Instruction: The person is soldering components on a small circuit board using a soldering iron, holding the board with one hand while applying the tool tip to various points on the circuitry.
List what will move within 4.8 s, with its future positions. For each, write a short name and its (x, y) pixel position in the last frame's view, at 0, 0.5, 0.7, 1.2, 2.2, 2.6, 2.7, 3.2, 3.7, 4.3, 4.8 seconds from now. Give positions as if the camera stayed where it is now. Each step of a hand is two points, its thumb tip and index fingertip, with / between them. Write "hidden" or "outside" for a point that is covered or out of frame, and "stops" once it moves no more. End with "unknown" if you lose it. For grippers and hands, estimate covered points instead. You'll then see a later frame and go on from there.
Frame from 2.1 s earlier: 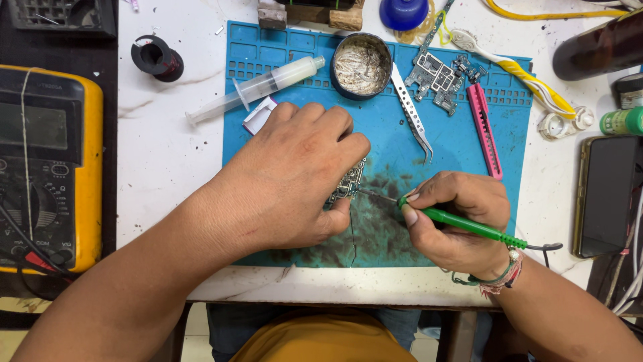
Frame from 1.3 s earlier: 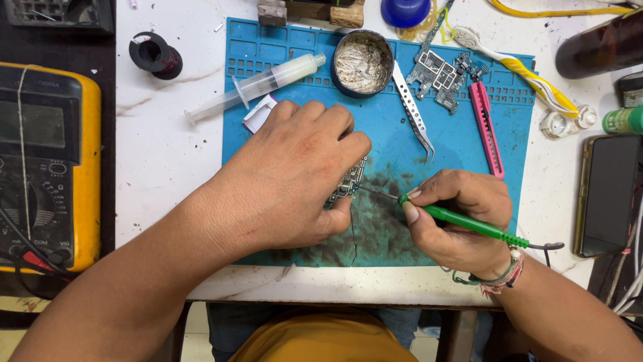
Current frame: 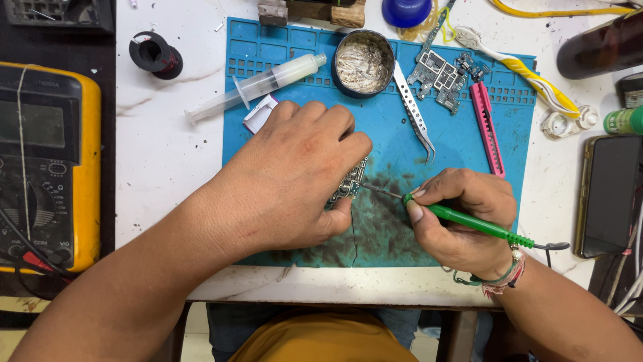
green soldering iron: (453, 215) (453, 215) (452, 212) (452, 215) (459, 202) (457, 202) (458, 201) (533, 159) (458, 202) stops
right hand: (414, 203)/(425, 200) (415, 203)/(425, 200) (415, 202)/(425, 199) (415, 202)/(426, 199) (424, 189)/(432, 184) (421, 189)/(429, 184) (423, 187)/(431, 182) (519, 144)/(514, 141) (422, 192)/(429, 183) stops

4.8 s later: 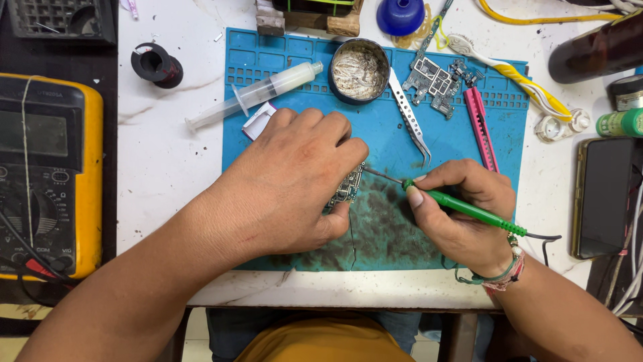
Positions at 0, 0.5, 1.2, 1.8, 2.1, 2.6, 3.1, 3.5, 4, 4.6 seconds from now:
right hand: (415, 191)/(422, 184) (416, 193)/(422, 186) (414, 198)/(421, 193) (414, 201)/(421, 196) (413, 202)/(421, 197) (415, 203)/(424, 199) (415, 202)/(424, 199) (414, 202)/(422, 198) (416, 199)/(423, 195) (420, 192)/(425, 187)

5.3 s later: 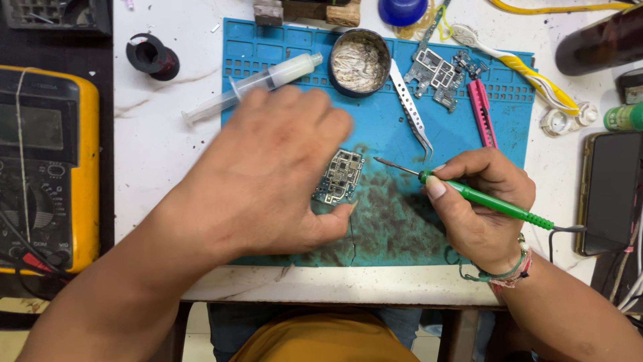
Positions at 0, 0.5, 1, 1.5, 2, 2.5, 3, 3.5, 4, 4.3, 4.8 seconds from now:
green soldering iron: (469, 194) (461, 206) (454, 220) (455, 220) (453, 220) (452, 218) stops
left hand: (341, 210)/(323, 148) (314, 200)/(333, 162) (331, 199)/(334, 177) (333, 198)/(336, 178) (332, 199)/(337, 177) stops
right hand: (436, 179)/(444, 173) (428, 194)/(438, 188) (415, 205)/(427, 201) stops

